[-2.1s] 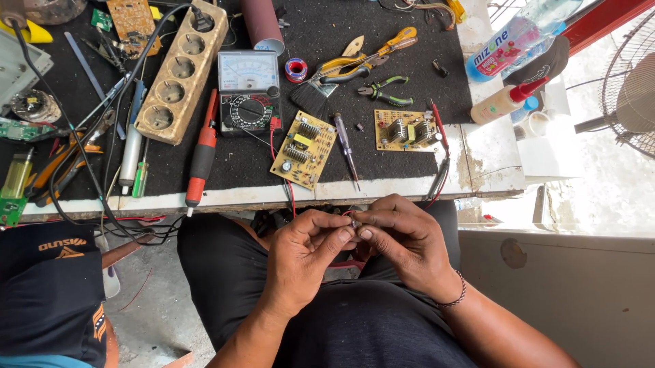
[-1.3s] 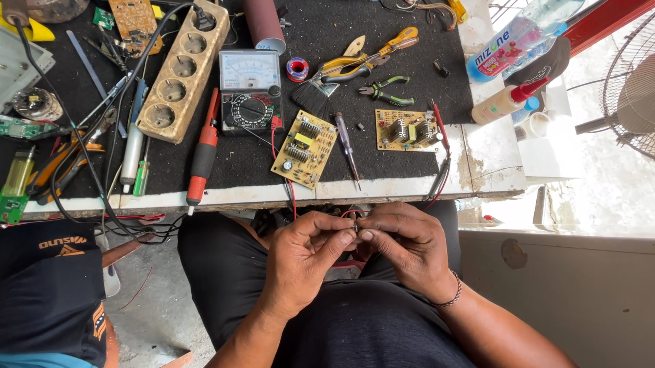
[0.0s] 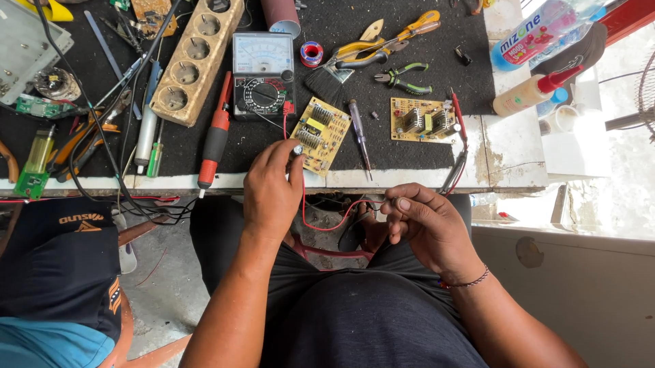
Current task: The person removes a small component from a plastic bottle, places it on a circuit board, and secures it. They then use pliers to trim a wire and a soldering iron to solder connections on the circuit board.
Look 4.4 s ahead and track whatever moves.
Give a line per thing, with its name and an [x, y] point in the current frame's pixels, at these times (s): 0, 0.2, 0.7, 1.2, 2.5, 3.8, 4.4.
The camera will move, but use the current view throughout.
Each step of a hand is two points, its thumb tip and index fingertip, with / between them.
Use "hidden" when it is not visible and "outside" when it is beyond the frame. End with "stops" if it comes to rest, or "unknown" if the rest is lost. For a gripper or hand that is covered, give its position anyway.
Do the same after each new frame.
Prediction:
green and tan circuit board: [319, 135] [327, 137] [355, 184] [356, 228] [344, 208] [344, 191] [347, 140]
left hand: [302, 157]/[298, 142] [301, 164]/[299, 148] [324, 218]/[323, 204] [334, 269]/[317, 211] [361, 220]/[370, 214] [360, 209]/[369, 199] [334, 162]/[355, 152]
right hand: [401, 202]/[389, 195] [405, 197]/[392, 189] [398, 198]/[387, 190] [399, 229]/[388, 218] [396, 210]/[381, 198] [393, 201]/[382, 188] [397, 125]/[400, 113]

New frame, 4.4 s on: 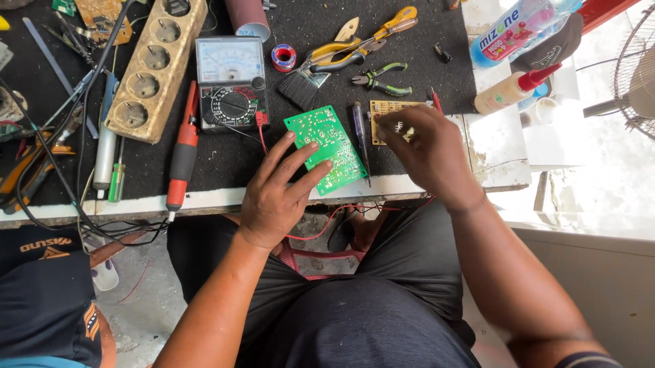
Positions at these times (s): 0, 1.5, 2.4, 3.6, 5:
red and black desoldering pump: [184, 153] [184, 153] [184, 153] [175, 157] [279, 192]
wooden-handled soldering iron: hidden hidden [185, 214] [437, 202] [403, 212]
left hand: [314, 172]/[334, 163] [13, 6]/outside [195, 237]/[157, 215] [184, 177]/[169, 169] [309, 195]/[299, 180]
right hand: [378, 130]/[380, 118] [397, 184]/[399, 173] [356, 243]/[356, 211] [421, 236]/[430, 213] [402, 239]/[410, 204]

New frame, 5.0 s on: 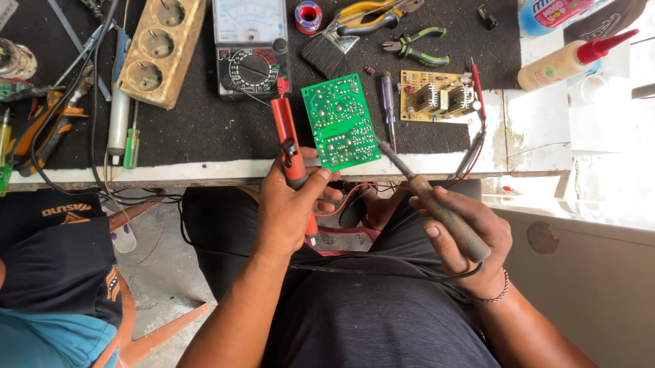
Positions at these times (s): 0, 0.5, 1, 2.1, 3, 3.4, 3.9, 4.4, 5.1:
red and black desoldering pump: [295, 169] [287, 165] [229, 120] [263, 104] [271, 105] stops
wooden-handled soldering iron: [430, 196] [426, 201] [409, 208] [402, 209] stops
left hand: [326, 173]/[316, 156] [301, 172]/[303, 156] [239, 125]/[250, 103] [276, 105]/[278, 85] [286, 109]/[288, 87] [290, 108]/[290, 88] stops
right hand: [426, 225]/[438, 188] [425, 227]/[434, 194] [413, 232]/[416, 204] [406, 233]/[408, 208] stops

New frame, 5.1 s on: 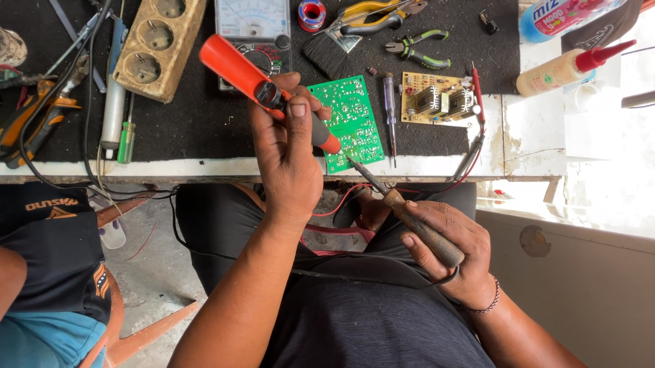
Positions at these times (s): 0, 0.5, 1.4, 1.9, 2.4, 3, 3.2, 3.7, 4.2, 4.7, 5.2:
red and black desoldering pump: [278, 102] [278, 101] [279, 102] [277, 102] [280, 102] [312, 123] [311, 134] [303, 133] stops
left hand: [297, 105]/[295, 82] [297, 105]/[294, 83] [298, 106]/[295, 82] [297, 105]/[294, 83] [300, 106]/[294, 82] [331, 138]/[312, 102] [330, 151]/[316, 103] [329, 154]/[317, 117] [330, 153]/[317, 127] stops
right hand: [406, 235]/[409, 209] [407, 235]/[409, 210] [407, 236]/[410, 211] [408, 234]/[412, 209] [407, 235]/[409, 209] [420, 238]/[426, 209] [421, 234]/[425, 203] [416, 229]/[421, 200] [412, 231]/[416, 205] [409, 232]/[412, 208] [409, 233]/[411, 209]

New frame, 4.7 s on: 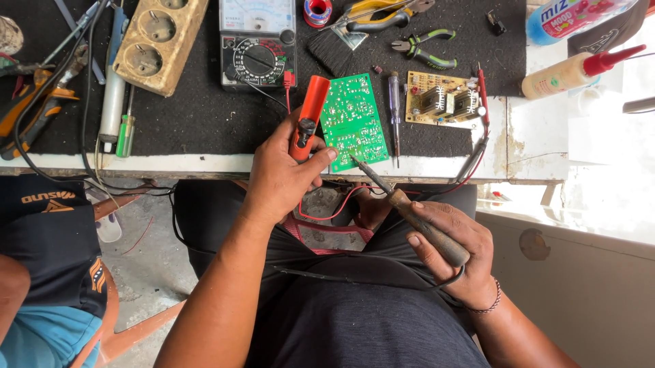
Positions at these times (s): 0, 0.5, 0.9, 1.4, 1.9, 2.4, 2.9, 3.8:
red and black desoldering pump: [306, 130] [306, 130] [306, 130] [306, 130] [297, 128] [247, 71] [280, 72] [314, 85]
left hand: [332, 151]/[320, 124] [333, 151]/[321, 126] [332, 152]/[321, 125] [332, 152]/[322, 123] [326, 146]/[312, 125] [278, 79]/[273, 45] [302, 74]/[312, 77] [333, 96]/[340, 71]

